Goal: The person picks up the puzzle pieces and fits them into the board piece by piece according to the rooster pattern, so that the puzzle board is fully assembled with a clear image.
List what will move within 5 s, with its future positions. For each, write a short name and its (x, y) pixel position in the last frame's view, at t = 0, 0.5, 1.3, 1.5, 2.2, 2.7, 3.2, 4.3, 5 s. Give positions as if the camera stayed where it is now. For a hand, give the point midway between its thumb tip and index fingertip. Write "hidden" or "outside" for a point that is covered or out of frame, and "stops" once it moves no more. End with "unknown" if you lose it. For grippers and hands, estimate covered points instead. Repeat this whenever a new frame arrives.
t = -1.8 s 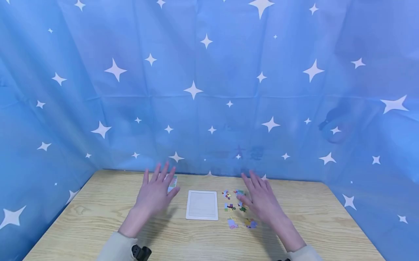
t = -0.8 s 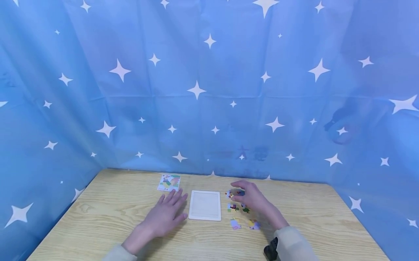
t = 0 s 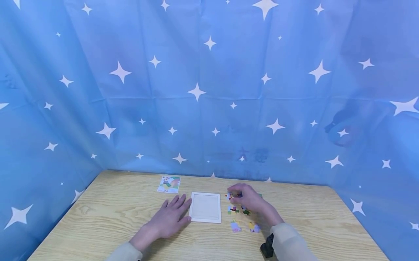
puzzle piece with rooster head: (230, 196) (230, 196) (231, 195) (232, 194) (219, 192) (206, 198) (199, 197) stops
right hand: (233, 195) (233, 196) (236, 196) (236, 194) (224, 189) (211, 194) (206, 193) (203, 197) (202, 199)

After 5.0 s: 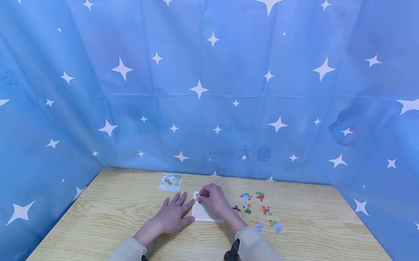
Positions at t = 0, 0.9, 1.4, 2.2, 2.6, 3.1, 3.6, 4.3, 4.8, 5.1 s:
light blue and green puzzle piece: (245, 196) (245, 196) (245, 196) (245, 196) (245, 196) (245, 196) (246, 195) (242, 194) (226, 196) (218, 197)
right hand: (203, 198) (204, 200) (215, 194) (248, 191) (251, 195) (252, 195) (251, 196) (247, 194) (232, 197) (224, 197)

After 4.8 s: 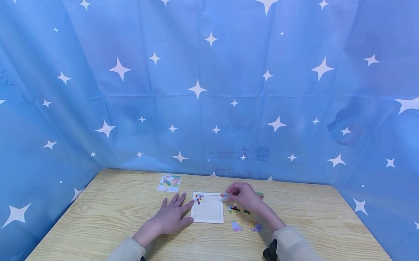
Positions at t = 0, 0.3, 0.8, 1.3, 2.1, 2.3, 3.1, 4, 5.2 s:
light blue and green puzzle piece: (225, 196) (217, 198) (208, 199) stops
right hand: (231, 197) (223, 198) (214, 198) (213, 197) (212, 197) (212, 197) (210, 199) (211, 198) (265, 194)

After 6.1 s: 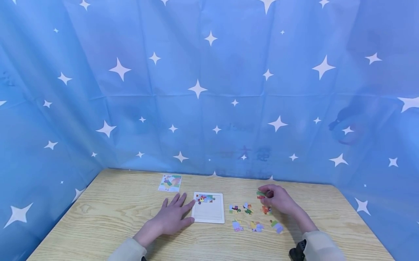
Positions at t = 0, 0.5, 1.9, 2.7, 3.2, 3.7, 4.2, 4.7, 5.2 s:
green and red corner puzzle piece: (261, 196) (262, 195) (242, 193) (225, 194) (222, 198) (219, 199) (216, 199) stops
right hand: (265, 196) (265, 197) (245, 192) (229, 192) (226, 195) (224, 197) stops

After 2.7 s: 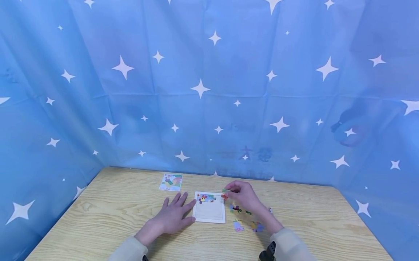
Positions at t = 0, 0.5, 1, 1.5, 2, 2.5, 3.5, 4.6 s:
green and red corner puzzle piece: (226, 194) (223, 198) (220, 199) stops
right hand: (230, 192) (228, 195) (225, 197) (223, 198) (222, 197) (223, 198) stops

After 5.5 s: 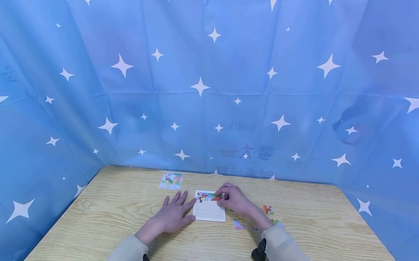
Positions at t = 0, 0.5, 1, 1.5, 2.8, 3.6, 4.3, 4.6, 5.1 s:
right hand: (220, 200) (221, 199) (225, 196) (239, 195) (240, 208) stops

